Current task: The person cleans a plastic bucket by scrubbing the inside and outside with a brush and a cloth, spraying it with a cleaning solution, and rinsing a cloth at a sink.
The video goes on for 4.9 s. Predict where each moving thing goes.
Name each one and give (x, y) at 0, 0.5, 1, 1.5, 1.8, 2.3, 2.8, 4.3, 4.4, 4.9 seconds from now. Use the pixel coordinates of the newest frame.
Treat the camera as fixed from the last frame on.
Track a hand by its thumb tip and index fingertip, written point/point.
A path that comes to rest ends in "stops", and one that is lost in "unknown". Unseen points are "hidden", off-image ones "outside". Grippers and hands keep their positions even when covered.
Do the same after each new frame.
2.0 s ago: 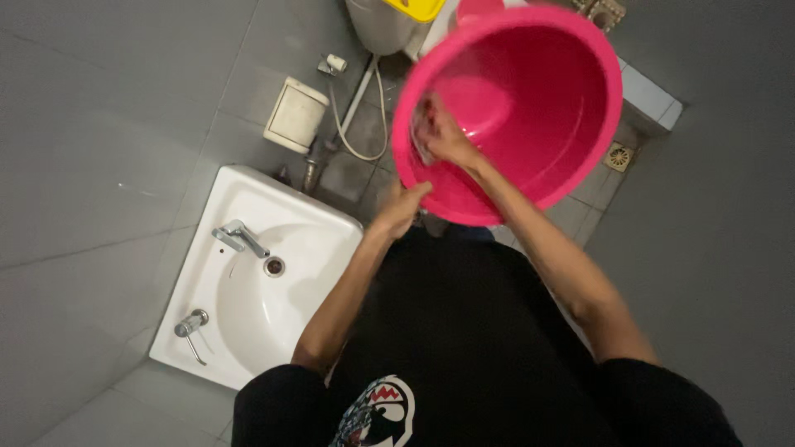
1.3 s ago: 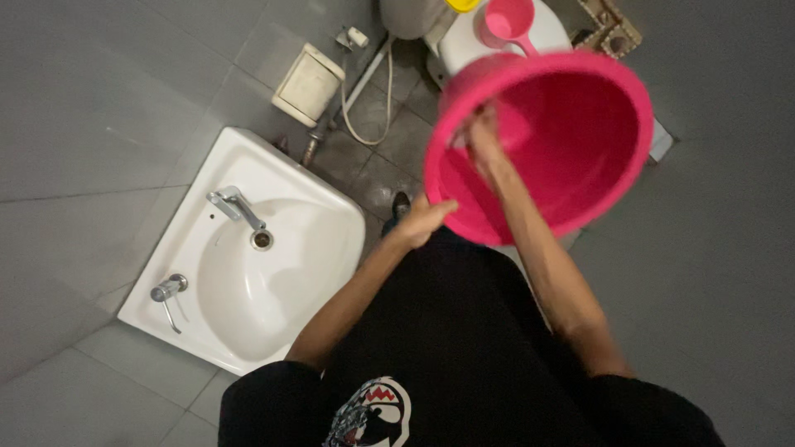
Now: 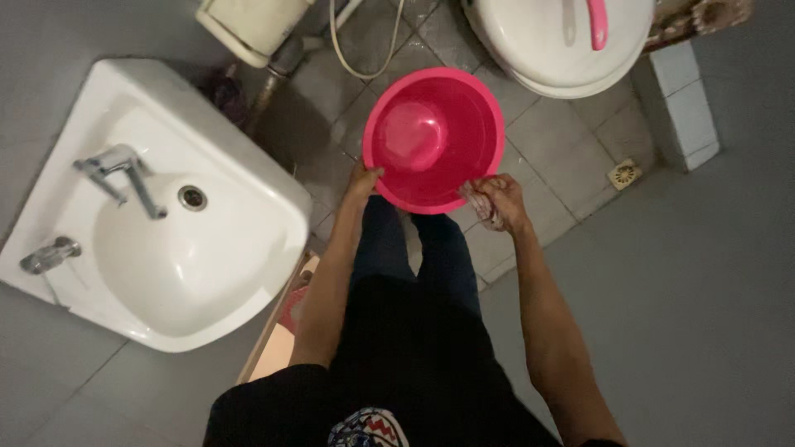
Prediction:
pink plastic bucket: (434, 140) (417, 137) (423, 127) (418, 124) (378, 128) stops
striped purplish cloth: (483, 206) (468, 188) (474, 175) (475, 171) (476, 177) (346, 268) (186, 262) (228, 227) (217, 220) (224, 206)
chrome faucet lever: (102, 178) (102, 178) (102, 178) (102, 178) (102, 178) (102, 178) (67, 181) (58, 213) stops
left hand: (387, 163)/(376, 142) (386, 162)/(381, 148) (393, 157)/(387, 149) (397, 149)/(378, 135) (389, 164)/(379, 147) (162, 295)/(166, 282) (72, 186)/(87, 197) (195, 196)/(203, 190) (195, 194)/(198, 191) (187, 196)/(202, 197)
right hand: (479, 183)/(485, 180) (465, 167)/(470, 165) (469, 156)/(473, 152) (471, 154)/(475, 149) (483, 154)/(481, 149) (356, 270)/(356, 245) (183, 271)/(185, 254) (167, 219)/(183, 222) (181, 222)/(188, 212) (209, 197)/(222, 195)

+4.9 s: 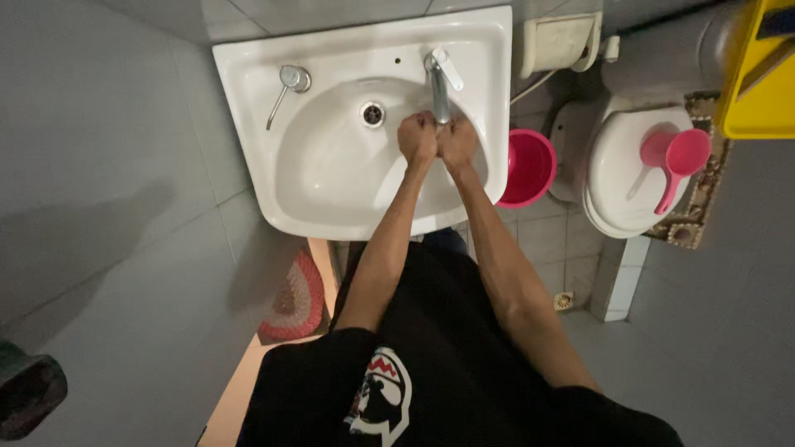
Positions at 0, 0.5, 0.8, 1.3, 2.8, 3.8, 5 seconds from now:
striped purplish cloth: (439, 134) (443, 133) (433, 132) (435, 143) (439, 132) (427, 123) (432, 117)
left hand: (428, 108)/(428, 116) (433, 113)/(438, 119) (428, 113)/(428, 112) (434, 116)/(428, 109) (431, 89)/(438, 91) (399, 89)/(416, 105) (403, 90)/(419, 104)

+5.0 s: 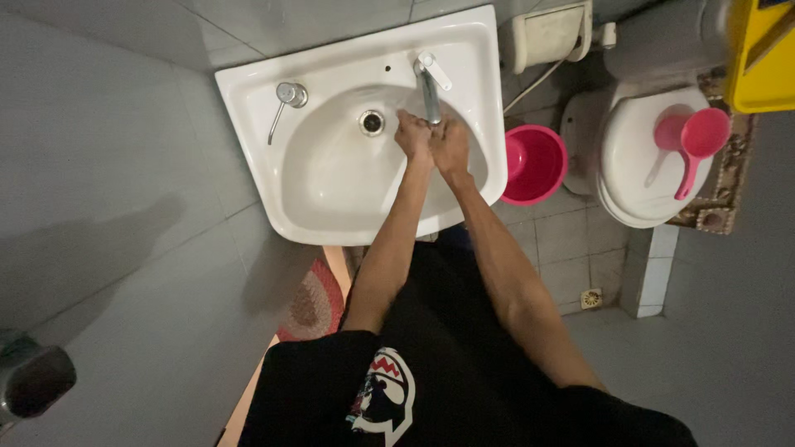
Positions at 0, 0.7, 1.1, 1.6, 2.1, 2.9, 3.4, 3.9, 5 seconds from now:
pink plastic bucket: (532, 164) (532, 164) (532, 164) (532, 164) (532, 164) (532, 164) (532, 164) (532, 164) (521, 219)
striped purplish cloth: (431, 129) (437, 157) (465, 164) (443, 153) (423, 144) (414, 128) (397, 124) (443, 145) (560, 254)
chrome faucet lever: (437, 72) (432, 72) (437, 76) (419, 96) stops
left hand: (402, 104)/(417, 117) (460, 78)/(437, 96) (442, 93)/(427, 76) (429, 172)/(431, 127) (440, 170)/(429, 133) (395, 61)/(399, 119) (348, 65)/(352, 112) (435, 104)/(448, 120) (504, 219)/(490, 201)
right hand: (436, 122)/(439, 129) (433, 160)/(447, 153) (466, 165)/(475, 166) (451, 183)/(440, 136) (426, 174)/(410, 148) (389, 136)/(399, 130) (381, 130)/(394, 120) (417, 165)/(440, 121) (552, 256)/(551, 254)

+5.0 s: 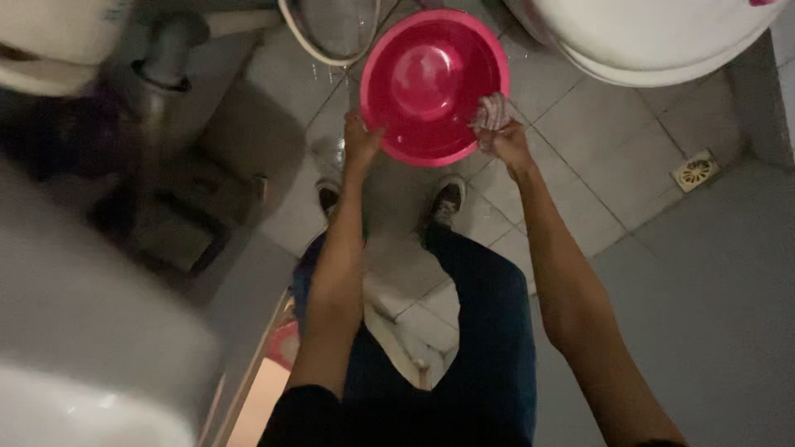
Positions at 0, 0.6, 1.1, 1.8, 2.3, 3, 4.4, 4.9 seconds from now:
pink plastic bucket: (434, 88) (417, 106) (412, 215) (458, 377) (616, 338) (469, 378) (455, 293) (457, 277)
striped purplish cloth: (491, 118) (488, 126) (616, 128) hidden outside outside (350, 248) (552, 209)
left hand: (387, 124)/(358, 110) (356, 134)/(348, 120) (278, 241)/(305, 257) outside outside outside outside outside
right hand: (478, 132)/(477, 128) (488, 139)/(481, 148) (525, 164)/(639, 115) unknown

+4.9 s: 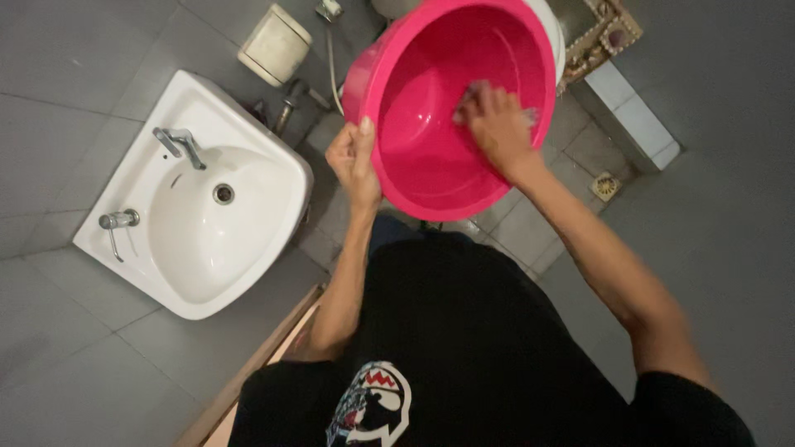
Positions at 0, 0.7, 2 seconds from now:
pink plastic bucket: (455, 107) (443, 100) (498, 154)
striped purplish cloth: (482, 102) (408, 179) (425, 148)
left hand: (367, 123)/(368, 154) (350, 123)/(368, 132) (427, 205)/(421, 182)
right hand: (466, 132)/(461, 116) (416, 213)/(406, 167) (426, 148)/(428, 133)

